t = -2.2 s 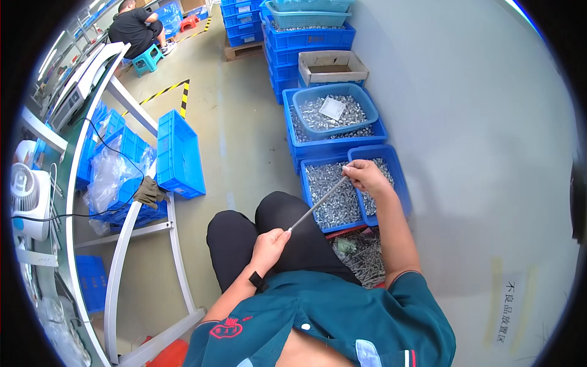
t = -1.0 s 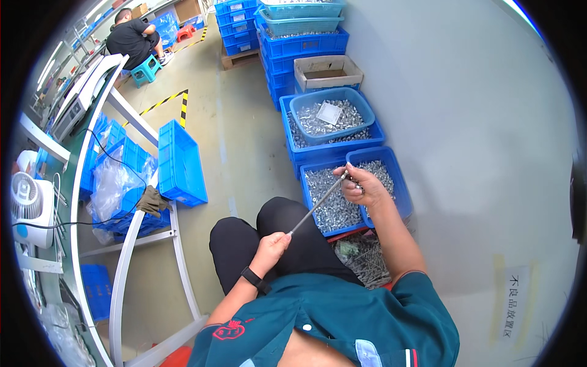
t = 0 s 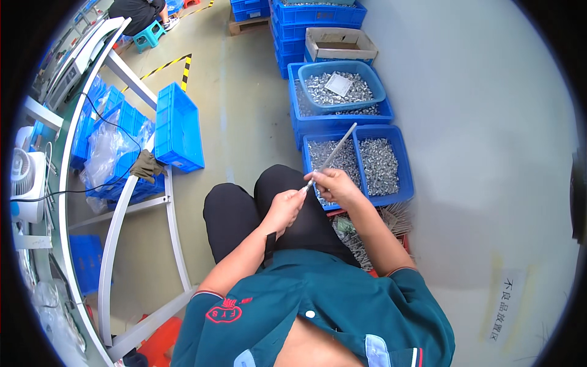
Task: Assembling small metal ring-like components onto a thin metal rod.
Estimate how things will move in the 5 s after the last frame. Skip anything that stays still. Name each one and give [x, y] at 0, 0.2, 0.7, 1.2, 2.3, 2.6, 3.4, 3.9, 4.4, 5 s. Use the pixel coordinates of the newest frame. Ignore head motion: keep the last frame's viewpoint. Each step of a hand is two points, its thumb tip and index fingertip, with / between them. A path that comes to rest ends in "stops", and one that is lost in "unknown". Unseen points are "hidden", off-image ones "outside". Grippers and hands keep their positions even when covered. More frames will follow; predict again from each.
thin metal rod: [324, 167] [323, 167] [314, 171] [318, 181] [318, 175] [317, 178] [321, 180] [323, 181] [323, 177] [320, 165]
handful of small metal rings: [323, 187] [330, 190] [344, 180] [356, 161] [353, 166] [355, 162] [364, 155] [367, 153] [360, 155] [350, 172]
left hand: [303, 190]/[298, 206] [303, 190]/[299, 206] [291, 200]/[286, 215] [292, 208]/[287, 222] [293, 204]/[288, 218] [290, 209]/[287, 224] unknown
right hand: [315, 174]/[308, 180] [322, 172]/[313, 179] [341, 167]/[334, 170] [356, 142]/[348, 144] [351, 151]/[344, 153] [355, 143]/[349, 150] [355, 138]/[357, 143] [359, 137]/[357, 142] [351, 143]/[350, 146] [345, 160]/[337, 161]

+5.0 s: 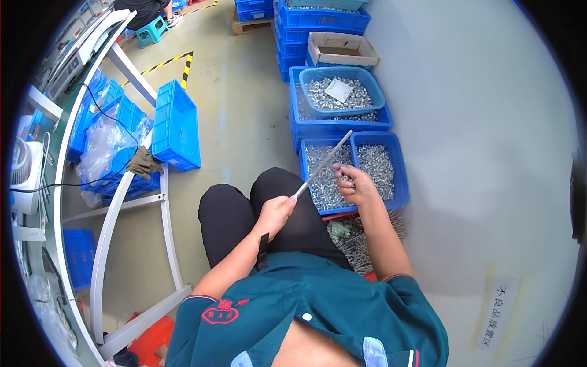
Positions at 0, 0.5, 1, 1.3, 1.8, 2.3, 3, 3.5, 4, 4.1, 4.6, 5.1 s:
thin metal rod: [318, 170] [319, 185] [320, 183] [320, 182] [323, 168] [314, 176] [314, 189] [322, 173] [319, 191] [318, 190] [318, 185] [319, 184]
handful of small metal rings: [347, 178] [359, 162] [358, 167] [361, 162] [344, 178] [342, 182] [355, 169] [349, 186] [357, 168] [358, 168] [361, 161] [361, 160]
left hand: [294, 198]/[289, 213] [289, 212]/[284, 226] unknown
right hand: [343, 166]/[335, 167] [363, 145]/[355, 145] [359, 147]/[351, 147] [355, 148]/[348, 150] [340, 164]/[333, 167] [340, 172]/[334, 173] [348, 155]/[344, 162] [341, 172]/[334, 173] [361, 149]/[352, 156] [361, 149]/[352, 156] [357, 145]/[351, 152] [362, 143]/[351, 149]

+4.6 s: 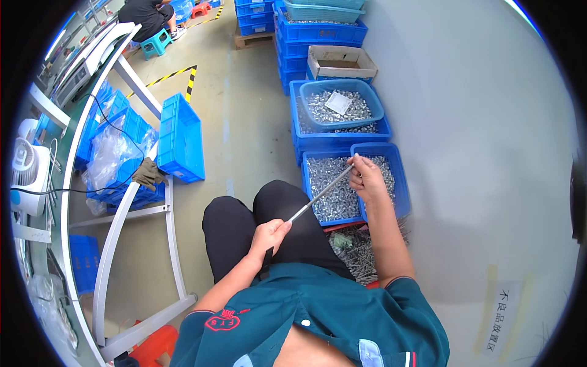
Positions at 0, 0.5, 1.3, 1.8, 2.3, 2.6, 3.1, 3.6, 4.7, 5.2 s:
thin metal rod: [318, 196] [320, 195] [320, 196] [317, 197] [318, 182] [313, 189] [314, 202] [315, 201] [289, 154] [283, 156]
handful of small metal rings: [360, 172] [359, 171] [359, 173] [353, 177] [340, 193] [342, 195] [351, 183] [359, 182] [363, 198] [374, 191]
left hand: [288, 223]/[282, 235] [290, 221]/[284, 234] [291, 223]/[286, 236] [293, 220]/[289, 235] [295, 208]/[290, 224] [289, 216]/[285, 231] [285, 229]/[279, 242] [285, 227]/[279, 240] [264, 184]/[262, 201] [262, 186]/[261, 203]
right hand: [356, 156]/[350, 163] [360, 153]/[349, 160] [356, 155]/[347, 161] [346, 163]/[339, 167] [337, 180]/[329, 184] [339, 184]/[331, 185] [355, 166]/[344, 166] [355, 165]/[344, 166] [363, 186]/[359, 186] [373, 177]/[371, 178]

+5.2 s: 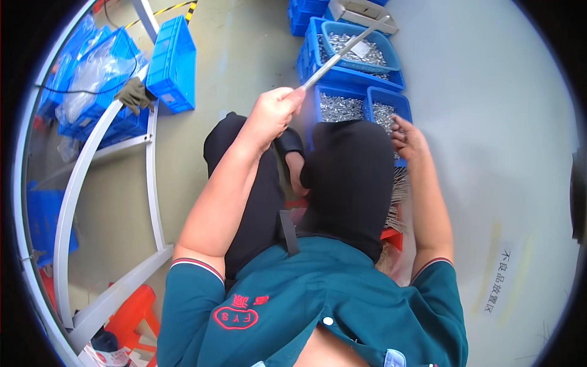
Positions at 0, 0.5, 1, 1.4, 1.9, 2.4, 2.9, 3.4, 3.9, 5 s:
thin metal rod: [336, 59] [344, 64] [360, 88] [356, 103] [338, 130] [329, 128] [321, 140] [321, 138] [326, 132] [322, 138]
handful of small metal rings: [396, 129] [438, 96] [427, 108] [402, 103] [380, 113] [348, 128] [357, 123] [360, 121] [343, 126] [361, 122]
left hand: [302, 88]/[295, 109] [313, 90]/[305, 112] [320, 110]/[307, 129] [325, 127]/[317, 142] [315, 149]/[310, 161] [309, 145]/[306, 158] [300, 156]/[296, 168] [299, 154]/[293, 166] [305, 149]/[300, 160] [299, 154]/[290, 164]
right hand: [398, 115]/[394, 116] [433, 82]/[423, 80] [424, 92]/[412, 91] [402, 89]/[393, 92] [376, 102]/[372, 102] [349, 119]/[344, 118] [361, 113]/[354, 113] [360, 110]/[353, 110] [338, 122]/[333, 125] [359, 111]/[352, 112]

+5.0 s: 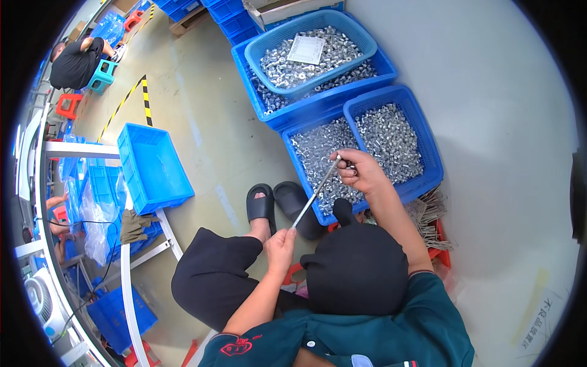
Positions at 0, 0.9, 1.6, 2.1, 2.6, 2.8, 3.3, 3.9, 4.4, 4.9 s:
handful of small metal rings: [349, 166] [347, 165] [345, 170] [345, 168] [344, 166] [348, 159] [349, 166] [347, 166] [351, 165] [331, 183]
right hand: [342, 152]/[333, 158] [348, 142]/[335, 149] [340, 154]/[328, 161] [343, 160]/[337, 158] [343, 155]/[336, 154] [348, 149]/[339, 151] [338, 159]/[332, 159] [346, 154]/[337, 156] [348, 151]/[340, 148] [322, 183]/[318, 182]

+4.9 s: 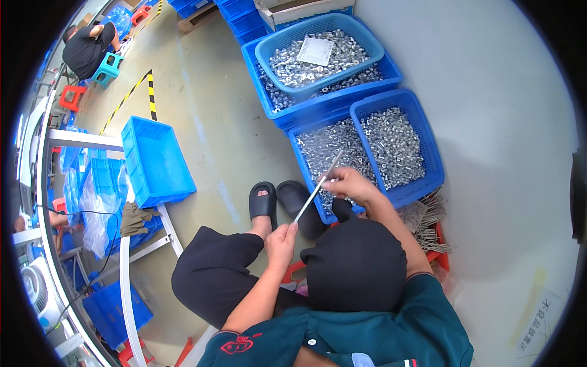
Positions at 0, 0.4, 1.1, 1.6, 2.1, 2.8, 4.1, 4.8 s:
handful of small metal rings: [336, 183] [355, 165] [350, 168] [346, 172] [351, 167] [338, 181] [339, 184] [356, 162]
right hand: [327, 182]/[323, 181] [353, 152]/[347, 157] [346, 153]/[337, 158] [347, 162]/[340, 163] [353, 150]/[340, 151] [336, 172]/[325, 171] [329, 173]/[326, 180] [355, 148]/[348, 154]

